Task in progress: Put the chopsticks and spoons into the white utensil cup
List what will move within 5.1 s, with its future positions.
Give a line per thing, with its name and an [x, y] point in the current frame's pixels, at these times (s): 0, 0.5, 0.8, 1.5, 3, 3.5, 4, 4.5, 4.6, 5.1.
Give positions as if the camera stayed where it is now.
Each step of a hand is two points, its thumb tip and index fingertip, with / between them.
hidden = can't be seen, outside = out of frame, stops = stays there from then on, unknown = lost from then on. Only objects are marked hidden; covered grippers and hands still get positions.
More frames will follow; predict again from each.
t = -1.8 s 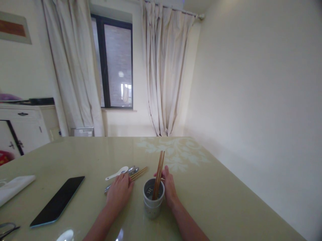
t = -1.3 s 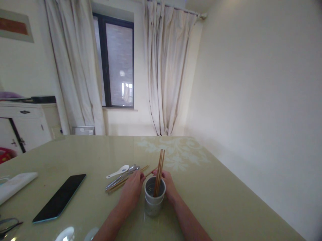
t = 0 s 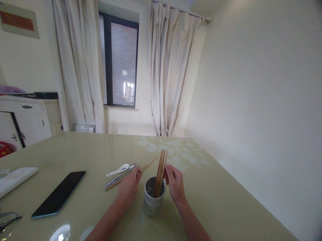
wooden chopstick: [142, 171] [154, 174] [180, 162] [170, 168] hidden hidden hidden hidden hidden hidden
wooden chopstick: [121, 181] [121, 181] [133, 173] [139, 171] [151, 169] [153, 169] hidden hidden hidden hidden
large metal spoon: [121, 176] [121, 176] [121, 176] [121, 176] [121, 176] [121, 176] [121, 176] [127, 173] [127, 174] [151, 170]
left hand: [140, 173]/[142, 175] [151, 180]/[156, 174] [130, 173]/[133, 172] [137, 171]/[137, 174] [154, 174]/[151, 176] [155, 174]/[152, 178] [138, 170]/[138, 173] [122, 175]/[124, 176] [123, 175]/[125, 177] [144, 177]/[146, 176]
right hand: [167, 164]/[163, 176] [158, 168]/[156, 171] [183, 158]/[180, 160] [173, 160]/[171, 164] [158, 169]/[160, 177] [157, 168]/[159, 178] [169, 164]/[158, 177] [166, 165]/[157, 179] [165, 165]/[156, 179] [166, 175]/[164, 170]

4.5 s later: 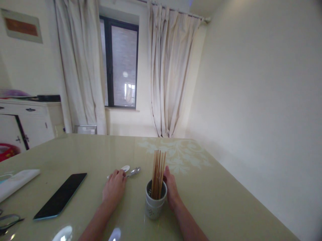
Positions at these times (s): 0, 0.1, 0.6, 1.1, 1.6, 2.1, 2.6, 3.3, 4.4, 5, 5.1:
large metal spoon: [127, 175] [127, 176] [150, 173] [166, 174] [157, 179] [152, 181] [153, 174] [153, 175] stops
small round metal spoon: [136, 170] [136, 170] [136, 170] [136, 170] [130, 177] [131, 163] [154, 173] [177, 171] [166, 176] [168, 171] [168, 171]
white ceramic spoon: [123, 170] [123, 170] [123, 170] [123, 170] [123, 170] [123, 170] [123, 170] [123, 170] [121, 172] [134, 170] [149, 180]
left hand: [123, 177]/[125, 178] [124, 177]/[125, 179] [145, 179]/[147, 178] [131, 173]/[133, 175] [128, 177]/[130, 178] [136, 170]/[137, 171] [150, 188]/[156, 182] [153, 180]/[153, 174] [121, 176]/[123, 170] [134, 172]/[136, 162] [144, 181]/[149, 172]
right hand: [167, 166]/[158, 181] [165, 166]/[157, 181] [167, 177]/[164, 172] [177, 166]/[173, 169] [158, 174]/[157, 177] [156, 174]/[152, 173] [162, 175]/[157, 174] [181, 162]/[176, 165] [167, 169]/[165, 180] [182, 171]/[175, 174] [176, 185]/[170, 177]

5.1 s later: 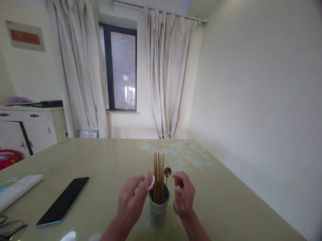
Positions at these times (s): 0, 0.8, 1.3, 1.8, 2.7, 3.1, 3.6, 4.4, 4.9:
white utensil cup: [158, 207] [158, 207] [158, 207] [159, 206] [156, 187] [163, 184] [184, 176] [192, 176] [192, 176]
white ceramic spoon: [150, 183] [171, 179] [159, 191] [159, 194] [197, 172] stops
left hand: [146, 185]/[151, 175] [155, 192]/[143, 173] [169, 214]/[162, 179] [163, 219]/[163, 187] [158, 197]/[157, 179] [157, 201]/[153, 176] [157, 199]/[153, 176] [158, 200]/[160, 184] [160, 208]/[167, 198]
right hand: [178, 188]/[171, 179] [181, 170]/[180, 169] [160, 181]/[160, 183] [160, 184]/[158, 187] [151, 186]/[165, 165] [159, 178]/[171, 164] [179, 167]/[193, 163] [167, 177]/[174, 165] [139, 201]/[146, 200]

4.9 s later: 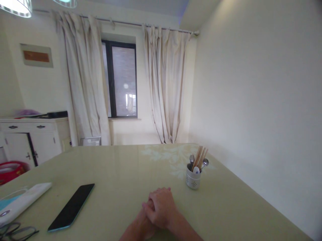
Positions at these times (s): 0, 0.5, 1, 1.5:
right hand: [143, 206]/[150, 205] [143, 206]/[149, 209] [149, 210]/[147, 208] [179, 174]/[178, 178]

